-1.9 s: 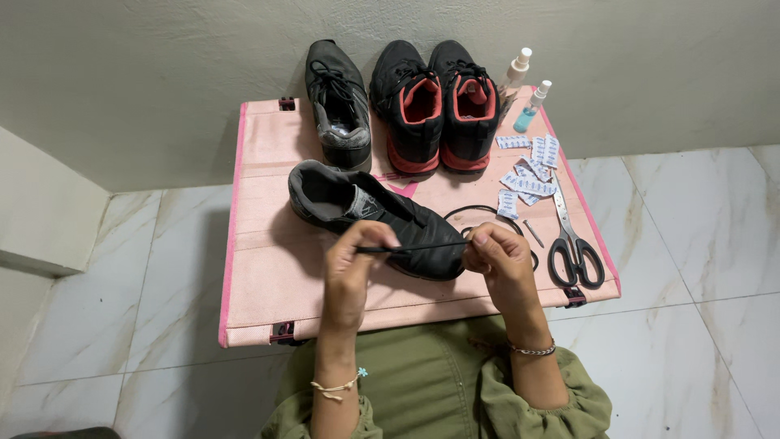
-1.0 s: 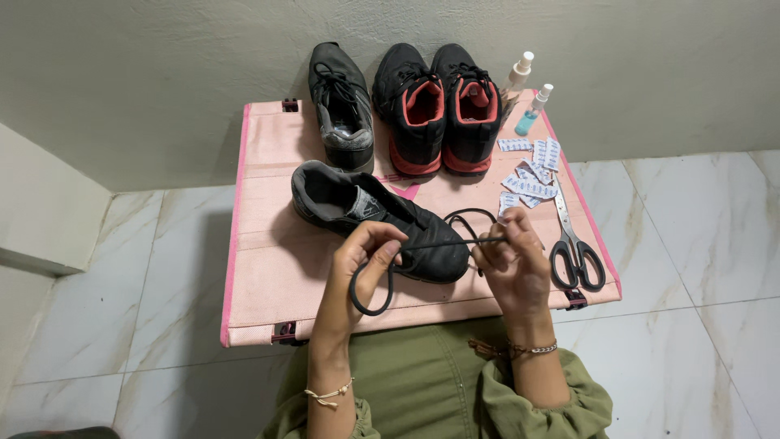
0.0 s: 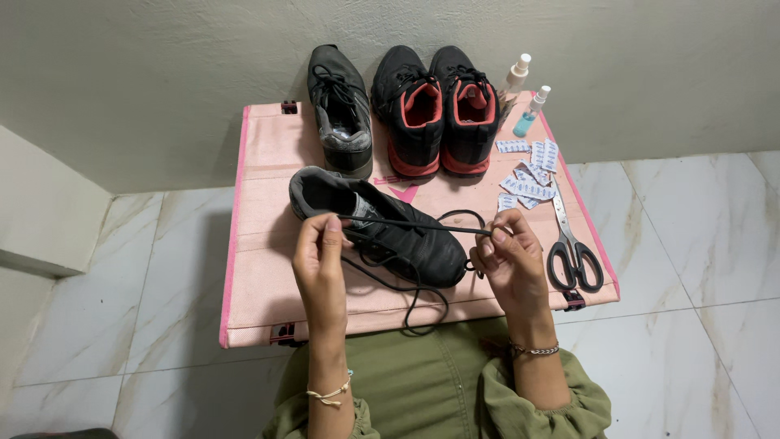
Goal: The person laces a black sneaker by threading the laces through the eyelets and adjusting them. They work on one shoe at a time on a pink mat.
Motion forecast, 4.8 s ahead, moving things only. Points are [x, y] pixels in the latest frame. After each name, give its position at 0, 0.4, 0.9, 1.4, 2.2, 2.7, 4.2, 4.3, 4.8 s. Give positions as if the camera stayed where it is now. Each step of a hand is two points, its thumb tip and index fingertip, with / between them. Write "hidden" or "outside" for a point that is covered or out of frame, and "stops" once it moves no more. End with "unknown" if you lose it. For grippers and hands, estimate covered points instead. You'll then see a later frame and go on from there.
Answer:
black shoelace: [412, 256] [418, 274] [405, 262] [415, 284] [422, 275] [420, 279] [427, 299] stops
left hand: [333, 219]/[346, 221] [440, 256]/[444, 252] [308, 223]/[329, 229] [438, 261]/[457, 244] [422, 252]/[431, 257] [407, 285]/[406, 296] [422, 252]/[418, 231] [418, 248]/[413, 225] [408, 244]/[404, 226]
right hand: [495, 233]/[498, 222] [463, 258]/[462, 248] [511, 242]/[507, 227] [450, 276]/[441, 269] [470, 241]/[452, 244] [506, 214]/[478, 199] [450, 227]/[448, 223] [444, 231]/[442, 226] [439, 243]/[437, 234]

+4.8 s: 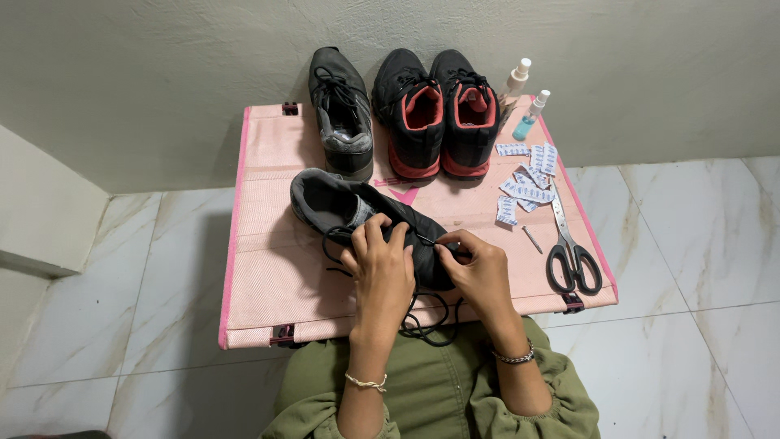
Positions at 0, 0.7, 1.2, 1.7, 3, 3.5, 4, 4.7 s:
left hand: [409, 249]/[405, 232] [408, 253]/[406, 231] [408, 252]/[406, 231] [409, 254]/[401, 225] [421, 237]/[420, 227] [423, 222]/[416, 227] [413, 236]/[416, 219] [431, 223]/[422, 219]
right hand: [439, 249]/[438, 240] [438, 245]/[440, 243] [439, 243]/[440, 243] [439, 243]/[441, 244] [441, 243]/[446, 246] [444, 242]/[448, 242] [440, 245]/[446, 247] [449, 239]/[455, 239]

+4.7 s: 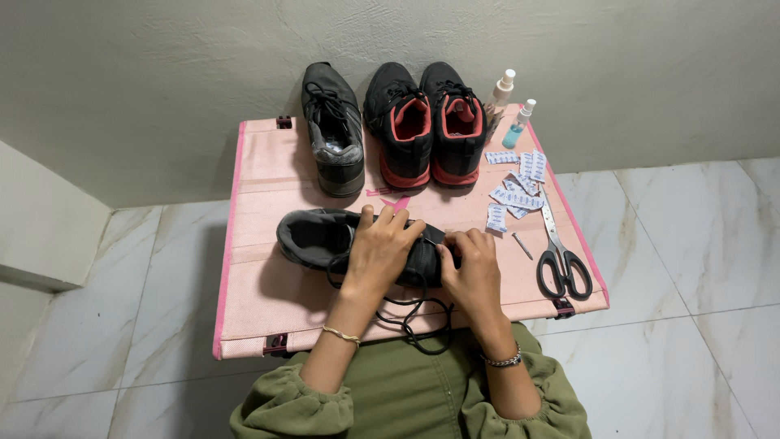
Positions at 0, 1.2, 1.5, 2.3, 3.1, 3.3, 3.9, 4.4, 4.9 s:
left hand: [422, 231]/[413, 228] [423, 222]/[416, 221] [423, 220]/[415, 219] [425, 221]/[417, 220] [421, 219]/[414, 218] [417, 226]/[413, 220] [419, 218]/[411, 217] [415, 214]/[409, 211] [422, 230]/[411, 221]
right hand: [439, 247]/[445, 247] [434, 234]/[440, 236] [434, 230]/[438, 232] [436, 234]/[439, 233] [432, 224]/[434, 225] [432, 226]/[436, 227] [435, 229]/[434, 228] stops

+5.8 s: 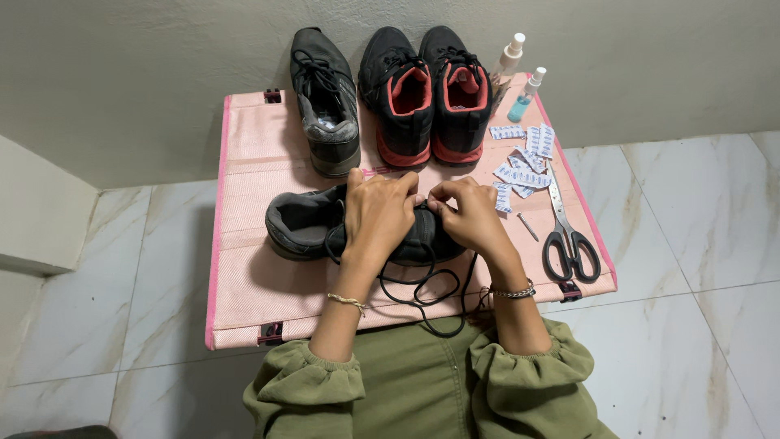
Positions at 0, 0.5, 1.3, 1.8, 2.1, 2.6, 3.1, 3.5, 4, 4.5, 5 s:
black sneaker with gray lining: [366, 224] [365, 224] [362, 225] [361, 226] [360, 226] [366, 235] [371, 292] [350, 305] [347, 299] [344, 289] [346, 305]
black shoelace: [420, 287] [423, 284] [412, 285] [411, 287] [410, 286] [400, 290] [413, 328] [412, 347] [405, 342] [401, 324] [398, 337]
left hand: [421, 198]/[412, 197] [420, 195]/[412, 196] [409, 199]/[406, 198] [412, 200]/[407, 197] [410, 199]/[406, 197] [384, 213]/[377, 207] [381, 233]/[381, 243] [408, 293]/[385, 258] [409, 308]/[379, 257] [385, 244]/[377, 245] [400, 258]/[393, 259]
right hand: [430, 206]/[430, 202] [427, 204]/[427, 201] [426, 208]/[425, 208] [421, 216]/[425, 220] [423, 213]/[427, 212] [439, 224]/[440, 223] [457, 231]/[459, 235] [431, 245]/[434, 248] [430, 234]/[428, 238] [418, 244]/[408, 242] [420, 262]/[413, 259]

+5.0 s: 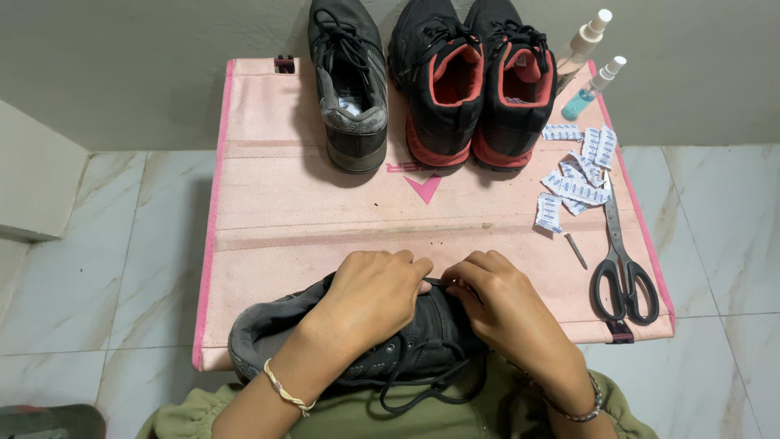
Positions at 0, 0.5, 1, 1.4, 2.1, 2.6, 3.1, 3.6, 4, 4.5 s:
black shoelace: [420, 382] [423, 383] [425, 372] [430, 377] stops
left hand: [428, 281]/[419, 280] [416, 277]/[414, 280] [419, 274]/[414, 272] [420, 290]/[409, 278] [419, 274]/[418, 273] [416, 272]/[413, 270] [418, 271]/[413, 270] [420, 276]/[406, 273] [414, 273]/[402, 270] [415, 282]/[405, 271]
right hand: [453, 291]/[444, 285] [450, 293]/[453, 295] [441, 285]/[440, 287] [438, 286]/[439, 287] [439, 285]/[445, 285] [436, 280]/[435, 280] [435, 289]/[439, 286] [436, 287]/[436, 282] [438, 287]/[438, 280] [426, 292]/[430, 293]

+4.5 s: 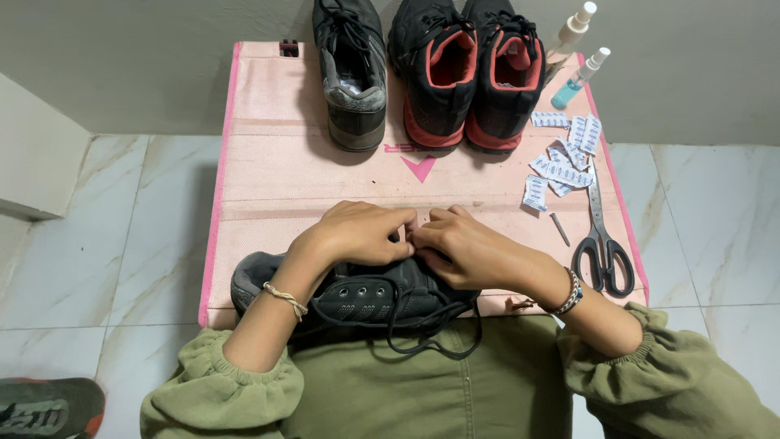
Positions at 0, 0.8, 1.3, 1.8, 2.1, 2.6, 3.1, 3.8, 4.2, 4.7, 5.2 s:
black sneaker with gray lining: [357, 290] [358, 292] [358, 296] [370, 259] [386, 233] [387, 240] [377, 246] stops
black shoelace: [425, 333] [425, 333] [420, 340] [415, 321] [426, 307] [428, 309] [445, 315] [442, 313] [438, 312] [419, 313] [410, 327]
left hand: [412, 248]/[404, 240] [405, 242]/[395, 240] [363, 264]/[348, 233] [361, 213]/[353, 208] [377, 188]/[369, 184] [357, 245]/[366, 227] [432, 279]/[421, 243] [424, 224]/[427, 221] [431, 212]/[423, 218] [349, 204]/[356, 208] [375, 222]/[397, 219]
right hand: [423, 258]/[426, 259] [416, 252]/[417, 250] [407, 261]/[408, 260] [428, 221]/[427, 223] [439, 209]/[439, 209] [438, 217]/[440, 214] [437, 220]/[430, 225] [444, 237]/[444, 211] [444, 236]/[443, 211] [441, 234]/[441, 209] [418, 272]/[426, 261]

